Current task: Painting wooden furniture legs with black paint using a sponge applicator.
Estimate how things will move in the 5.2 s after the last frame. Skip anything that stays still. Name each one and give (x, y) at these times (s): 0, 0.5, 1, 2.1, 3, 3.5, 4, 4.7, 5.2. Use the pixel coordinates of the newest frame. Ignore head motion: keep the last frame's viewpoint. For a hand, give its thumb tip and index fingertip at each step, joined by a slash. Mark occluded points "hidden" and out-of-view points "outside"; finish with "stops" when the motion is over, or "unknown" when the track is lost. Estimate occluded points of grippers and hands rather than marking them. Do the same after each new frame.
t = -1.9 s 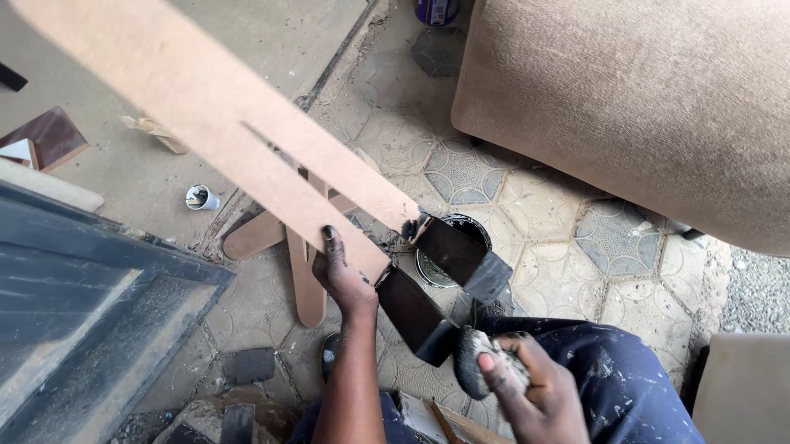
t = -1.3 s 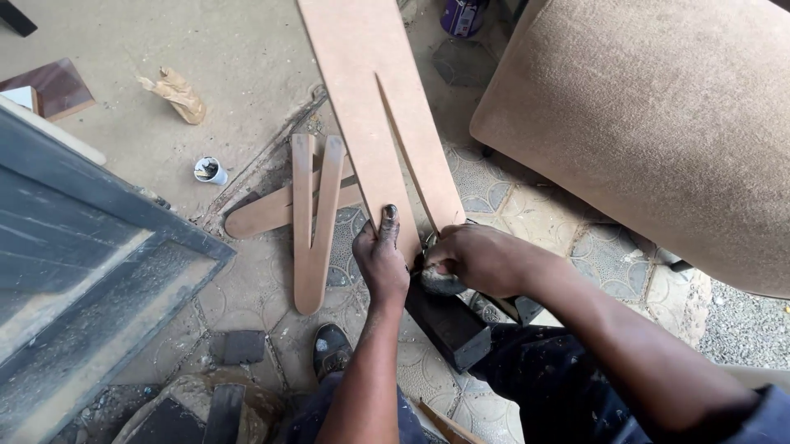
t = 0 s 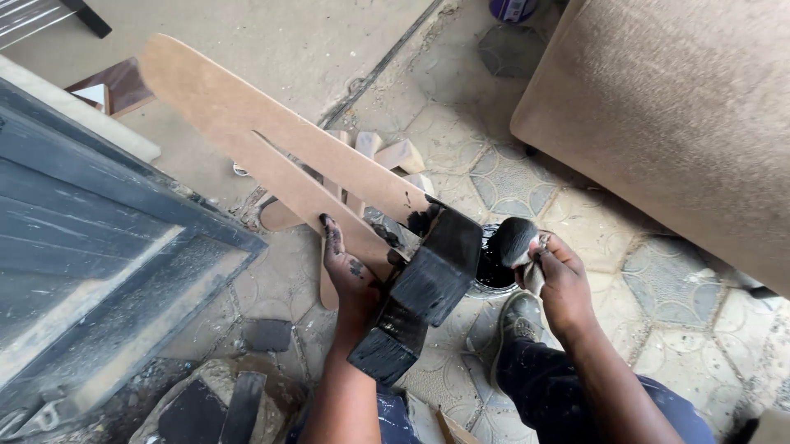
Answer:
V-shaped wooden furniture leg with black ends: (315, 179) (336, 194) (380, 215) (355, 236) (359, 213) (360, 213) (342, 201) (360, 149) (390, 160)
paint-soaked sponge applicator: (516, 244) (491, 267) (477, 284) (450, 303) (490, 310) (487, 286) (484, 302) (513, 245) (430, 281)
left hand: (336, 232)/(339, 216) (361, 228)/(362, 213) (357, 230)/(354, 223) (356, 277)/(346, 261) (372, 285)/(353, 263) (385, 256)/(360, 233) (349, 227)/(380, 232) (379, 213)/(383, 218) (386, 208)/(380, 226)
right hand: (534, 241)/(521, 238) (507, 261)/(490, 259) (474, 272)/(466, 283) (455, 329)/(459, 322) (495, 307)/(488, 303) (499, 285)/(487, 277) (493, 286)/(493, 309) (539, 241)/(514, 241) (448, 261)/(448, 270)

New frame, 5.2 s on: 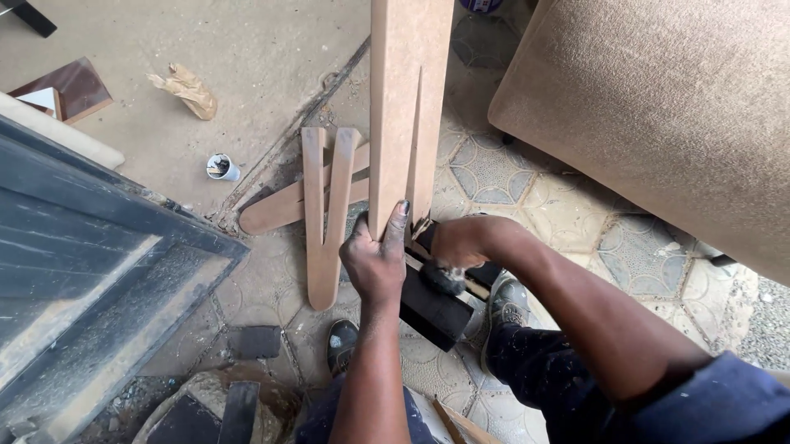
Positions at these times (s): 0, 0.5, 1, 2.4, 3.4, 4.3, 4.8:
V-shaped wooden furniture leg with black ends: (405, 154) (383, 164) (371, 159) (379, 205) (394, 213) (370, 180) (364, 186)
paint-soaked sponge applicator: (443, 276) (516, 330) (506, 257) (562, 227) (559, 238) (524, 273) (529, 278)
left hand: (403, 204)/(395, 223) (388, 203)/(380, 226) (388, 200)/(390, 222) (379, 226)/(391, 221) (379, 234)/(386, 230) (388, 219)/(392, 222) (379, 222)/(388, 224)
right hand: (460, 255)/(460, 264) (516, 311)/(506, 328) (516, 252)/(498, 243) (584, 218)/(573, 224) (578, 224)/(567, 231) (533, 273)/(542, 302) (548, 270)/(555, 306)

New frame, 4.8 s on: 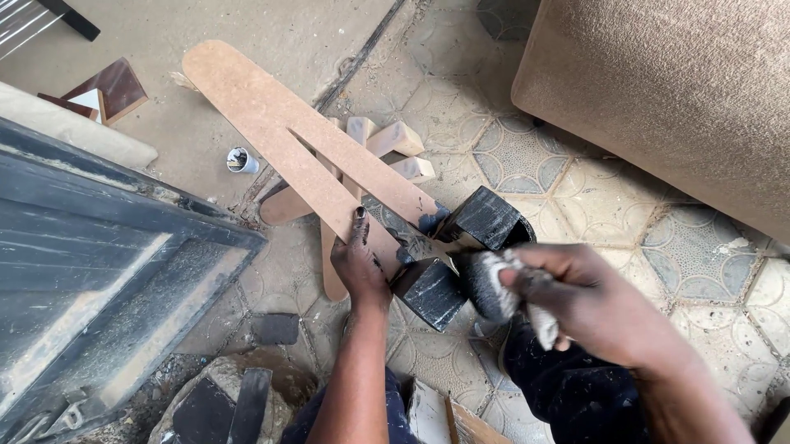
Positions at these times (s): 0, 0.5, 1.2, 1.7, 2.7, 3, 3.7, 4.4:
V-shaped wooden furniture leg with black ends: (342, 179) (297, 155) (291, 173) (300, 162) (305, 161) (301, 155) stops
paint-soaked sponge applicator: (491, 285) (552, 274) (518, 259) (503, 252) (485, 243) (480, 244) stops
left hand: (356, 217)/(369, 217) (343, 218)/(367, 216) (331, 211)/(356, 214) (322, 197)/(329, 206) (321, 195)/(312, 200) (318, 182)/(311, 197) stops
right hand: (511, 277)/(517, 317) (565, 264)/(553, 276) (531, 252)/(524, 257) (488, 249)/(488, 244) (495, 241)/(495, 249) (483, 234)/(486, 241) (482, 240)/(484, 237) (477, 247)/(485, 245)

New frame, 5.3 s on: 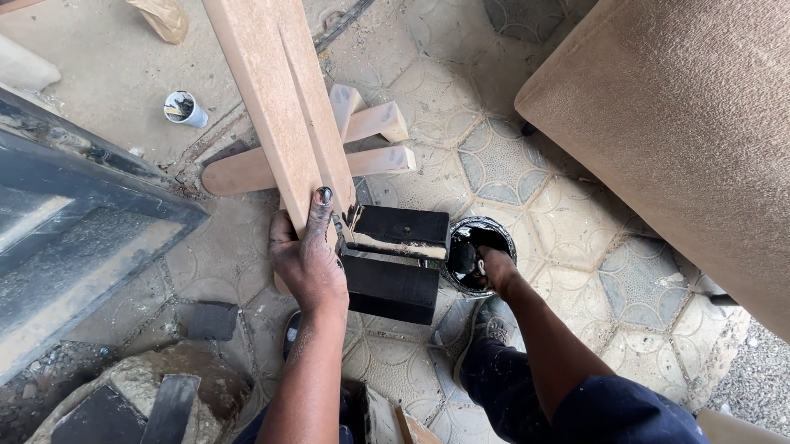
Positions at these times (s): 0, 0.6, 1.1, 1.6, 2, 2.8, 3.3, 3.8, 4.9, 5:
V-shaped wooden furniture leg with black ends: (296, 142) (300, 144) (292, 142) (265, 142) (285, 156) (348, 204) (324, 223) (343, 217) (347, 205) (347, 200)
paint-soaked sponge applicator: (464, 258) (456, 266) (464, 264) (466, 266) (490, 251) (560, 353) (508, 411) (484, 438) (486, 371) (492, 379)
left hand: (323, 188)/(317, 212) (325, 189)/(317, 215) (319, 189)/(314, 214) (295, 188)/(300, 206) (301, 191)/(320, 208) (353, 262)/(372, 256) (347, 270)/(384, 270) (401, 289)/(374, 246) (384, 261)/(390, 261) (384, 263)/(391, 261)
right hand: (474, 248)/(472, 260) (456, 264)/(464, 265) (474, 248)/(466, 260) (481, 248)/(474, 263) (497, 229)/(492, 239) (584, 353)/(560, 330) (531, 435)/(512, 406) outside/(470, 434) (508, 384)/(478, 352) (511, 396)/(478, 356)

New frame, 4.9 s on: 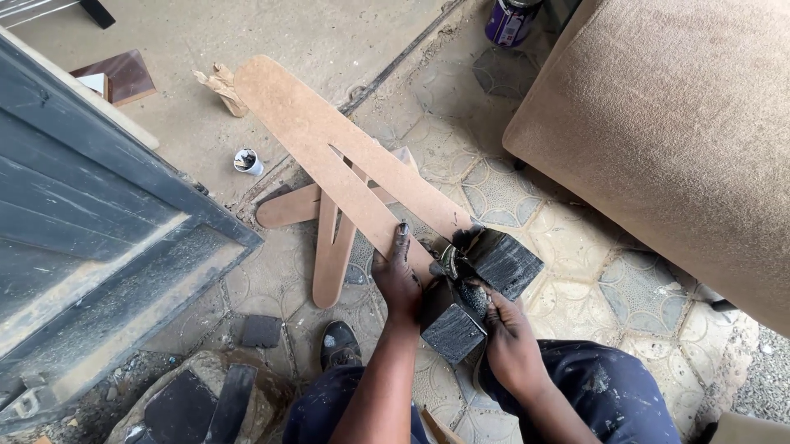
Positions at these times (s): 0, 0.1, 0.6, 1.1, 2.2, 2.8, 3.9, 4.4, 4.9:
V-shaped wooden furniture leg with black ends: (373, 195) (373, 191) (381, 193) (381, 179) (359, 173) (378, 153) (330, 167) (338, 197) (357, 203)
paint-soaked sponge applicator: (474, 298) (478, 300) (468, 299) (474, 310) (478, 322) (440, 249) (455, 258) (502, 282) (468, 313)
left hand: (399, 231)/(404, 236) (399, 232)/(404, 236) (402, 234)/(412, 239) (413, 235)/(412, 239) (389, 226)/(394, 223) (403, 214)/(396, 217) (368, 214)/(360, 216) (354, 226)/(360, 224) (366, 228)/(373, 222)
right hand: (489, 304)/(468, 287) (490, 308)/(467, 287) (480, 310)/(464, 291) (487, 318)/(467, 299) (494, 317)/(493, 339) (441, 240)/(452, 252) (460, 251)/(475, 258) (513, 282)/(511, 279) (485, 307)/(477, 320)

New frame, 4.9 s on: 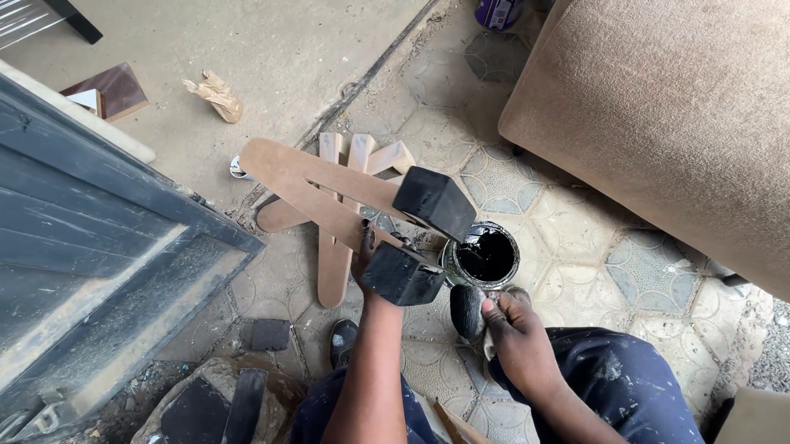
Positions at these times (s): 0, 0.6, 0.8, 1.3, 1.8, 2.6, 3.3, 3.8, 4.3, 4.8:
V-shaped wooden furniture leg with black ends: (352, 207) (345, 205) (350, 212) (375, 215) (378, 213) (367, 212) (339, 173) (359, 153) (342, 185) (363, 161)
paint-soaked sponge applicator: (469, 311) (465, 292) (466, 308) (491, 296) (486, 295) (479, 290) (481, 320) (488, 323) (511, 329) (506, 346)
left hand: (363, 231)/(370, 225) (366, 232)/(372, 229) (378, 242)/(379, 233) (403, 258)/(377, 237) (407, 282)/(379, 262) (419, 253)/(380, 228) (379, 222)/(383, 217) (391, 220)/(388, 217) (393, 246)/(374, 214) (397, 219)/(390, 223)
right hand: (485, 304)/(478, 318) (484, 287)/(469, 285) (496, 299)/(472, 291) (514, 290)/(495, 290) (504, 297)/(488, 292) (486, 293)/(480, 290) (497, 331)/(491, 310) (507, 328)/(483, 311) (525, 326)/(509, 313) (521, 334)/(509, 346)

